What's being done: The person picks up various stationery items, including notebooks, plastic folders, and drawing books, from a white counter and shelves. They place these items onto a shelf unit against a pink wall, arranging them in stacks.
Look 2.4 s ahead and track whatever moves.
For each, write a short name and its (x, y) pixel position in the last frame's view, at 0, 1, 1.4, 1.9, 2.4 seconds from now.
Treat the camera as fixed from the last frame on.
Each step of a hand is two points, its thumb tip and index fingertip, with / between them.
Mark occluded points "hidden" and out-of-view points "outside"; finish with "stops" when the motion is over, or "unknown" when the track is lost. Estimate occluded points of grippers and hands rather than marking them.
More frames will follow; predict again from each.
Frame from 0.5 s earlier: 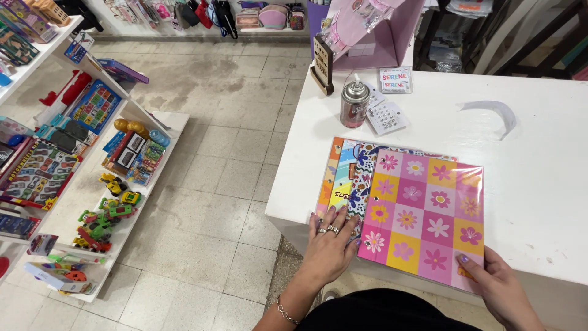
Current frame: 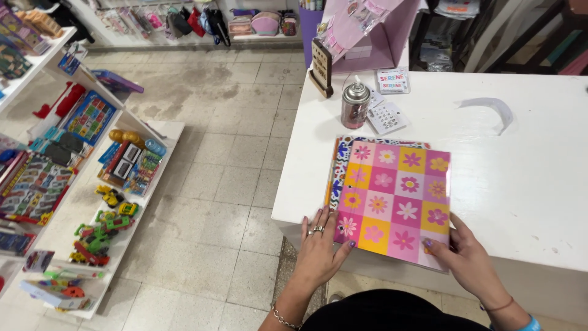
stack of patterned notebooks with pink floral cover: (391, 202) (469, 252) hidden hidden hidden
left hand: (353, 240)/(336, 212) outside outside unknown
right hand: (430, 243)/(442, 212) outside outside unknown

